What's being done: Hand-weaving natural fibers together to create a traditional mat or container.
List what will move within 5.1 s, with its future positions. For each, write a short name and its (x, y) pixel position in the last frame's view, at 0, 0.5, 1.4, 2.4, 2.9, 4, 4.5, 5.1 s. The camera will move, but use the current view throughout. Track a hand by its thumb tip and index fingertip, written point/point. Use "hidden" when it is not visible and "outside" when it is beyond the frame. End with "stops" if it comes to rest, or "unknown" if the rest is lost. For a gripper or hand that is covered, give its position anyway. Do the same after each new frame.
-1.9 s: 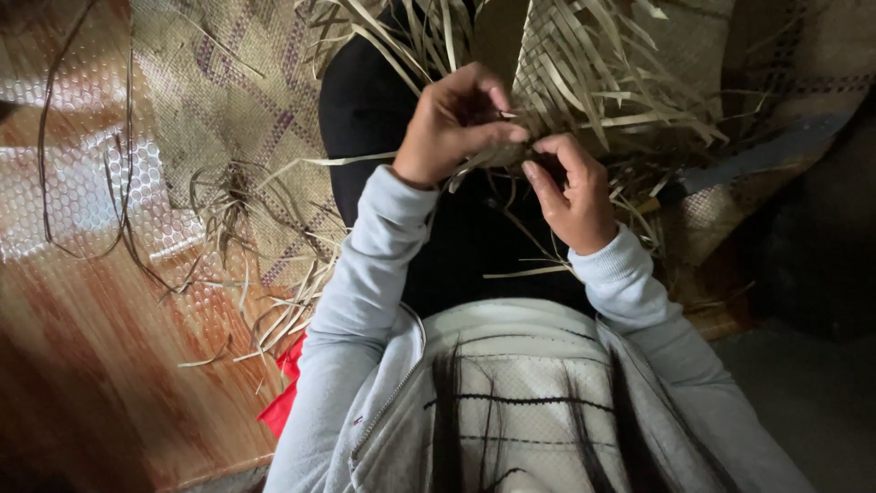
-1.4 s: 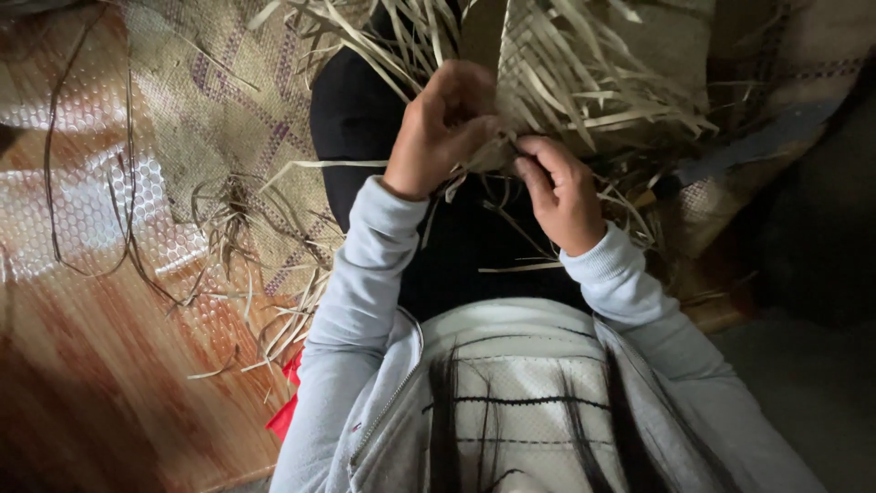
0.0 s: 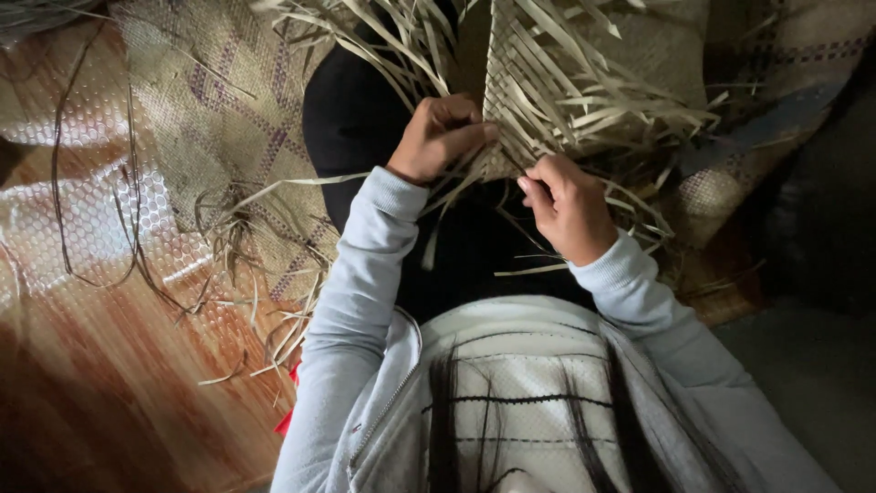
woven straw basket with loose strips: (575, 77) (578, 77) (580, 80) (548, 59) (532, 59) (519, 25) (526, 26) (539, 19)
thin dark weaving needle: hidden hidden hidden hidden hidden (492, 64) (482, 52) (479, 32)
left hand: (496, 133)/(477, 147) (500, 131)/(476, 149) (470, 109)/(448, 131) (466, 111)/(461, 87) (431, 96)/(445, 112) (484, 147)/(458, 110) (434, 110)/(451, 123) (429, 100)/(449, 122)
right hand: (519, 181)/(527, 177) (522, 181)/(528, 177) (575, 230)/(582, 226) (539, 236)/(543, 248) (609, 255)/(614, 250) (460, 99)/(491, 84) (454, 90)/(493, 83) (491, 64)/(500, 57)

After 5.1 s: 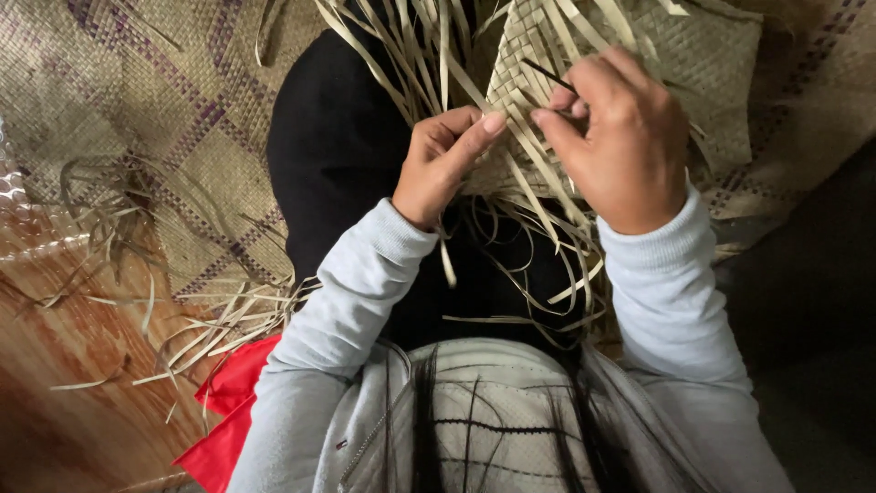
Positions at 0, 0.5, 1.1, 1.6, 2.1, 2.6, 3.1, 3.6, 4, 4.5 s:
woven straw basket with loose strips: (616, 85) (609, 87) (591, 88) (584, 95) (589, 96) (598, 102) (596, 105) (596, 106) (594, 102) (590, 103)
thin dark weaving needle: (550, 77) (544, 123) (538, 170) (537, 178) hidden hidden hidden hidden (505, 150) (506, 148)
left hand: (493, 124)/(499, 149) (514, 173)/(519, 127) (504, 126)/(493, 149) (492, 130)/(489, 134) (493, 156)/(493, 135) (483, 153)/(493, 117) (485, 154)/(492, 113) (486, 159)/(489, 120) (487, 154)/(491, 123) (484, 151)/(486, 114)
right hand: (547, 108)/(568, 105) (554, 103)/(581, 108) (511, 186)/(529, 169) (517, 184)/(526, 183) (565, 204)/(564, 158) (525, 192)/(512, 152) (524, 192)/(510, 156) (529, 196)/(505, 156) (515, 177)/(509, 151) (519, 186)/(506, 153)

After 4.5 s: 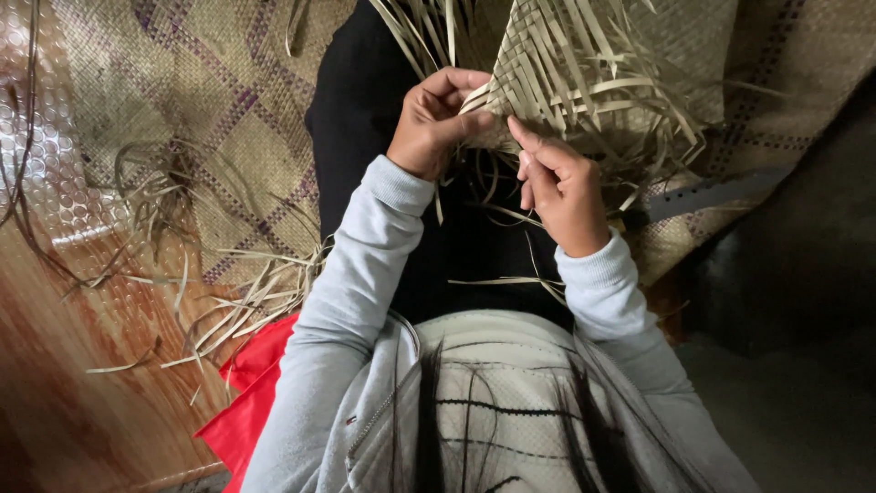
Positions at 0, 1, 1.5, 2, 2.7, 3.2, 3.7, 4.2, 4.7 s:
woven straw basket with loose strips: (595, 68) (597, 68) (597, 70) (598, 73) (600, 76) (600, 78) (596, 59) (625, 63) (671, 74)
left hand: (486, 124)/(487, 85) (484, 109)/(486, 97) (481, 113)/(491, 98) (482, 115)/(491, 111) (490, 118)/(495, 117) (504, 136)/(500, 137) (506, 175)/(485, 180) (507, 174)/(525, 165) (564, 249)/(565, 237)
right hand: (522, 160)/(507, 125) (513, 149)/(505, 126) (517, 150)/(510, 130) (516, 151)/(512, 136) (522, 155)/(520, 145) (520, 153)/(522, 153) (525, 143)/(529, 147) (533, 144)/(537, 145) (574, 180)/(581, 177)

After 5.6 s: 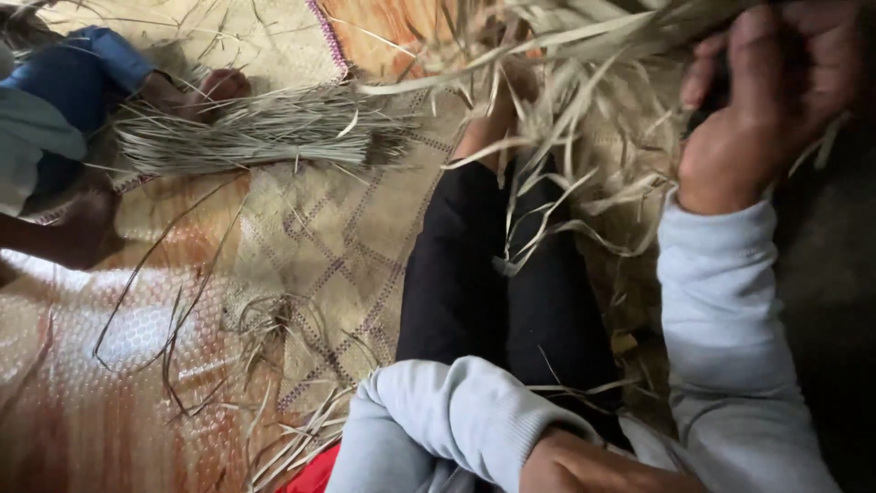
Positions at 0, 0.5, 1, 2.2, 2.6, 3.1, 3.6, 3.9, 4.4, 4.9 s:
woven straw basket with loose strips: (616, 34) (567, 170) (584, 192) (528, 212) stops
right hand: (761, 24)/(773, 10) (550, 257)/(550, 255) (555, 269)/(557, 269) (521, 288)/(525, 293) (507, 286)/(511, 294) (502, 280)/(505, 284) (506, 282)/(510, 284) stops

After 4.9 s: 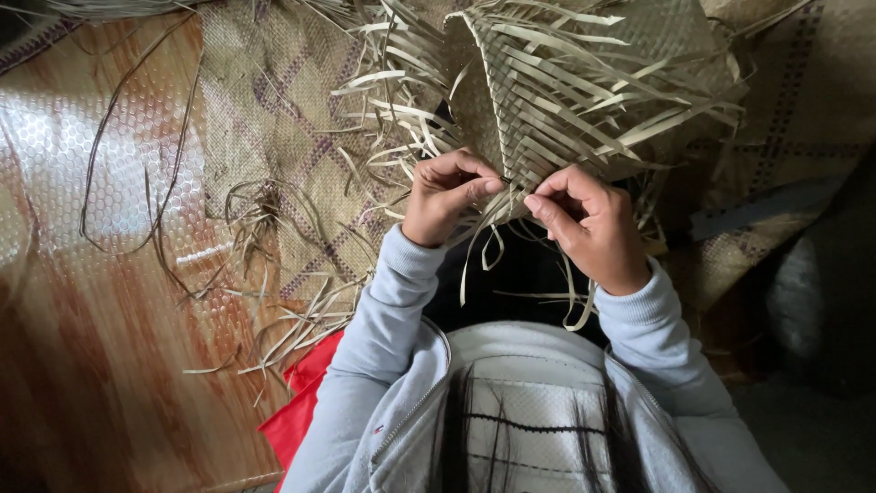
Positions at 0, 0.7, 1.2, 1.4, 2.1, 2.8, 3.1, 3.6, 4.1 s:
woven straw basket with loose strips: (575, 93) (578, 89) (576, 93) (577, 95) (579, 95) (579, 95) (579, 88) (557, 88) (559, 80)
left hand: (502, 186)/(495, 180) (504, 186)/(495, 175) (501, 180)/(501, 173) (499, 180)/(499, 173) (499, 179)/(495, 172) (505, 185)/(490, 172) (510, 188)/(508, 167) (513, 176)/(503, 174) (502, 170)/(490, 171)
right hand: (533, 198)/(538, 202) (536, 193)/(543, 198) (532, 197)/(539, 201) (532, 195)/(537, 202) (530, 195)/(536, 200) (528, 195)/(535, 202) (525, 194)/(532, 201) (534, 193)/(525, 193) (529, 187)/(523, 175)

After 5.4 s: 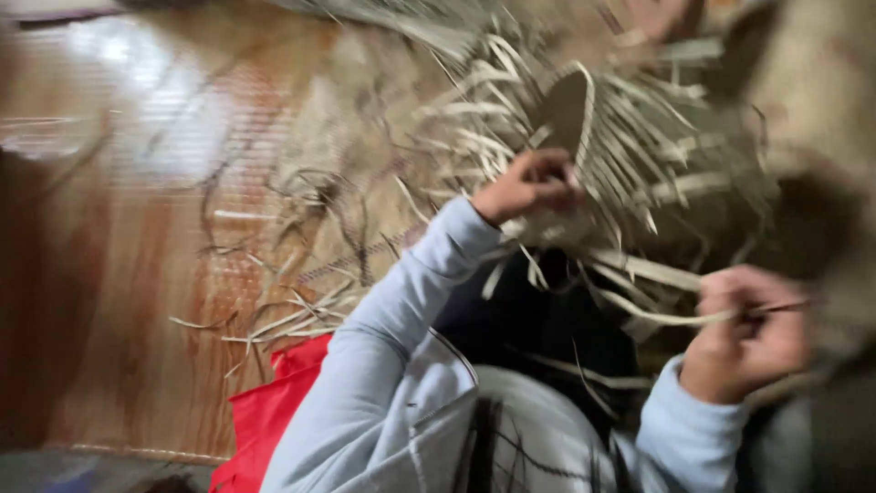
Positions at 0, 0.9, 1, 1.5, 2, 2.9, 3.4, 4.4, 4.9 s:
woven straw basket with loose strips: (637, 157) (645, 158) (647, 161) (635, 149) (637, 152) (642, 156) (644, 156) (694, 194) (672, 194)
thin dark weaving needle: (777, 307) (622, 221) (620, 222) (634, 236) (641, 266) (605, 218) (611, 216) hidden hidden
left hand: (570, 193)/(571, 188) (590, 219)/(578, 191) (590, 216)/(577, 200) (573, 183)/(562, 171) (565, 182)/(553, 165) (560, 223)/(582, 176) (570, 213)/(565, 200) (631, 223)/(627, 236) (605, 225)/(606, 208)
right hand: (729, 285)/(729, 280) (591, 220)/(600, 230) (588, 222)/(597, 228) (605, 243)/(616, 251) (612, 265)/(619, 276) (572, 215)/(584, 221) (576, 219)/(585, 222) (610, 281)/(621, 288) (601, 250)/(608, 256)

